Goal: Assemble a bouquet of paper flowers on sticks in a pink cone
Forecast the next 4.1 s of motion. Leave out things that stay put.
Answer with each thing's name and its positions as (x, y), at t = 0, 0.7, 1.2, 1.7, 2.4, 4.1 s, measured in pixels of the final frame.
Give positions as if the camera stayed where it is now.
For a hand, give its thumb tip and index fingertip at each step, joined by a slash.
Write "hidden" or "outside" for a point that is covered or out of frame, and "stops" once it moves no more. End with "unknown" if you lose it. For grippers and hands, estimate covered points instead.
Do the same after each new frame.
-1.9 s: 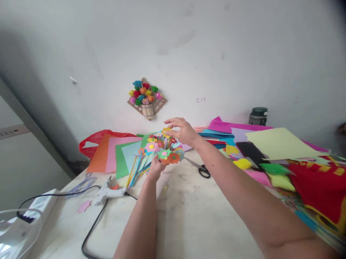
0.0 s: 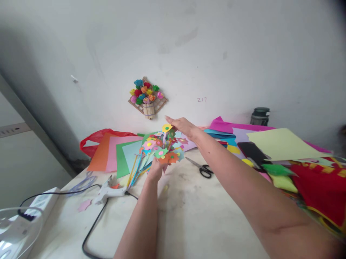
left hand: (168, 163)/(165, 167) (166, 166)/(172, 165) (163, 167)/(171, 167) (159, 165)/(170, 165) (160, 161)/(166, 162) (170, 155)/(160, 148)
right hand: (164, 119)/(171, 130) (172, 141)/(169, 135) (169, 143)/(163, 132) (166, 143)/(168, 141) (180, 130)/(176, 124) (169, 136)/(168, 141)

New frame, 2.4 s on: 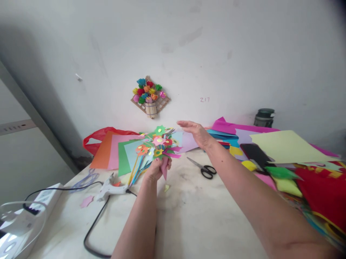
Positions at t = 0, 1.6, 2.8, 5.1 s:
paper flower bouquet in pink cone: (159, 147) (164, 143) (150, 144) (163, 146)
left hand: (161, 160)/(168, 161) (171, 155)/(161, 148) (164, 148)/(160, 148) (171, 154)/(164, 147)
right hand: (182, 130)/(178, 124) (171, 136)/(170, 141) (171, 156)/(168, 152) (172, 131)/(171, 131)

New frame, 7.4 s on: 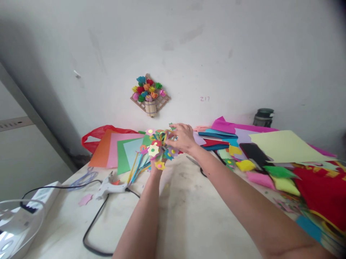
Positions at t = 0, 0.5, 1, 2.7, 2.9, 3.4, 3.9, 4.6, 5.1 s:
paper flower bouquet in pink cone: (160, 147) (156, 145) (155, 145) (122, 134) (122, 132) (161, 137) (165, 144) (165, 145) (167, 143)
bunch of blue and yellow flower sticks: (137, 167) (137, 167) (137, 167) hidden (149, 159) (181, 157) (184, 165) stops
lilac paper flower on yellow stick: hidden hidden hidden hidden hidden hidden (186, 166) (196, 148) (205, 133)
right hand: (166, 140)/(168, 139) (179, 131)/(178, 128) (164, 170)/(164, 167) unknown

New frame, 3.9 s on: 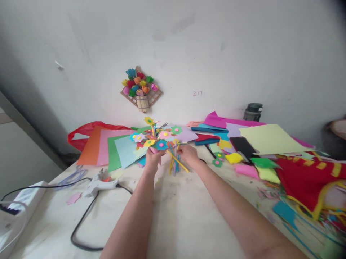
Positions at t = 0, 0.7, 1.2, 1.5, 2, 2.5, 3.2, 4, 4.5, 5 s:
lilac paper flower on yellow stick: (178, 161) (187, 143) (195, 128) (202, 110) (181, 119) (183, 117) (184, 132) (181, 134) (176, 136) (172, 136)
left hand: (165, 149)/(160, 147) (164, 151)/(162, 151) (167, 152)/(163, 154) (165, 152)/(163, 155) (164, 155)/(162, 157) (162, 154)/(161, 154) (167, 154)/(166, 148) (166, 153)/(167, 151) (165, 152)/(165, 148) (163, 150)/(163, 148)
right hand: (180, 151)/(178, 152) (178, 154)/(176, 155) (195, 122)/(195, 127) (199, 106)/(199, 112) (178, 119)/(179, 122) (182, 116)/(183, 114) (180, 132)/(182, 135) (176, 134)/(179, 138) (172, 138)/(175, 142) (171, 137)/(171, 143)

